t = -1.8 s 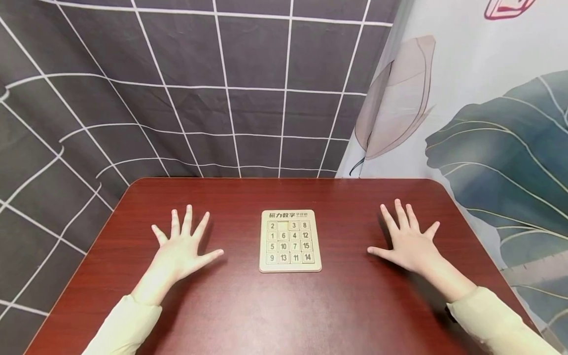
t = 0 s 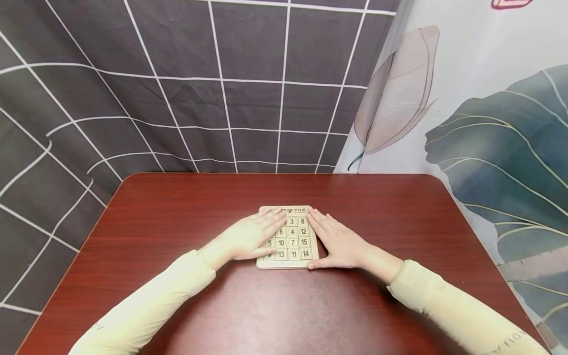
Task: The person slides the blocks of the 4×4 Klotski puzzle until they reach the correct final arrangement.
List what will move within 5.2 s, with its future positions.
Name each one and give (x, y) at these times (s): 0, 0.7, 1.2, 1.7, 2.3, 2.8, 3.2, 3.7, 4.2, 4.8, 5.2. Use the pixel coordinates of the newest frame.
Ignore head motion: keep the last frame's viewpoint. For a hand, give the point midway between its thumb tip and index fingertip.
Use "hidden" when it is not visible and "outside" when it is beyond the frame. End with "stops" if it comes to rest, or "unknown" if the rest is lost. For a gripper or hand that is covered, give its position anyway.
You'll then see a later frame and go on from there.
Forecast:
wooden number tile 7: (293, 243) (293, 243) (293, 243) (293, 243) (293, 243) (293, 236) (293, 231) stops
wooden number tile 11: (294, 254) (294, 254) (294, 254) (294, 254) (294, 254) (294, 254) (294, 254) (294, 250) (293, 242) stops
left hand: (285, 235) (287, 235) (286, 239) (291, 239) (290, 248) (290, 252) (291, 249) (292, 268) (292, 257) (283, 261) (280, 268)

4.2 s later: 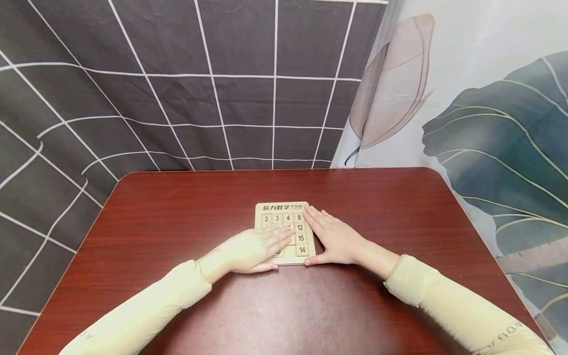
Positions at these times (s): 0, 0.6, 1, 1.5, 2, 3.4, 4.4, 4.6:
wooden number tile 13: (278, 253) (278, 253) (279, 251) (290, 250) stops
left hand: (288, 254) (279, 258) (276, 265) (287, 267) (284, 266) (265, 269) stops

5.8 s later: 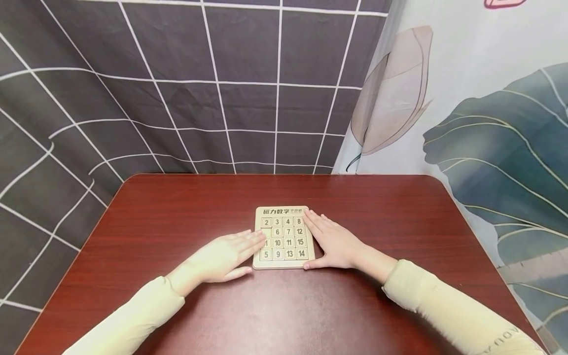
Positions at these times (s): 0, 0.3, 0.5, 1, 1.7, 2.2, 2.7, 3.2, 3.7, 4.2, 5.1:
wooden number tile 8: (299, 221) (299, 221) (299, 221) (299, 221) (299, 221) (299, 221) (299, 221) (299, 221) (299, 221) (288, 221) hidden
left hand: (262, 256) (263, 239) (264, 238) (264, 247) (278, 236) (276, 234) (287, 235) (278, 235) (298, 236) (288, 236) (297, 242)

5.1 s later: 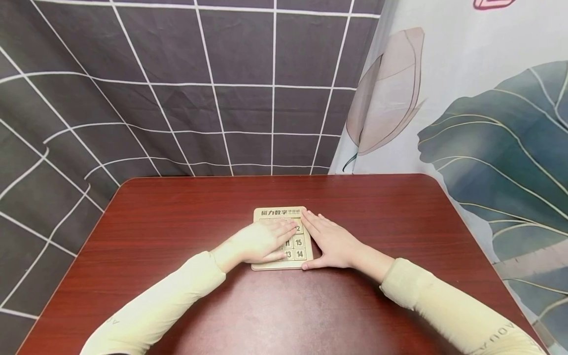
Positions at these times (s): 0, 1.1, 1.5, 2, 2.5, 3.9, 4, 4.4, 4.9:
wooden number tile 14: (300, 254) (300, 254) (300, 254) (299, 251) (298, 242) stops
left hand: (294, 242) (298, 253) (297, 252) (296, 268) (296, 258) (280, 274) (274, 274) (272, 275) (282, 276)

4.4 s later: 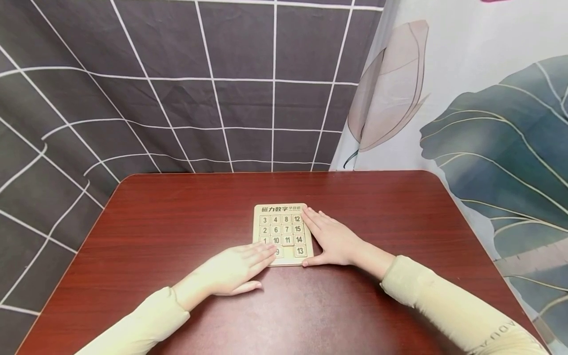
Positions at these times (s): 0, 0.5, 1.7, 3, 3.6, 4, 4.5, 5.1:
wooden number tile 1: (264, 240) (264, 240) (265, 242) (265, 252) stops
left hand: (272, 272) (282, 273) (266, 260) (262, 244) (261, 254) (263, 230) (263, 240) (277, 231)

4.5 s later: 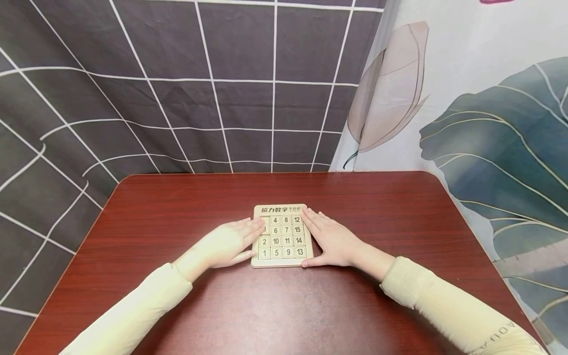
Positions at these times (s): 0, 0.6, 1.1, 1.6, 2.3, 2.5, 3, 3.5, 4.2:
left hand: (263, 241) (276, 232) (267, 234) (280, 230) (276, 233) (281, 230) (298, 233) (286, 233) (295, 237)

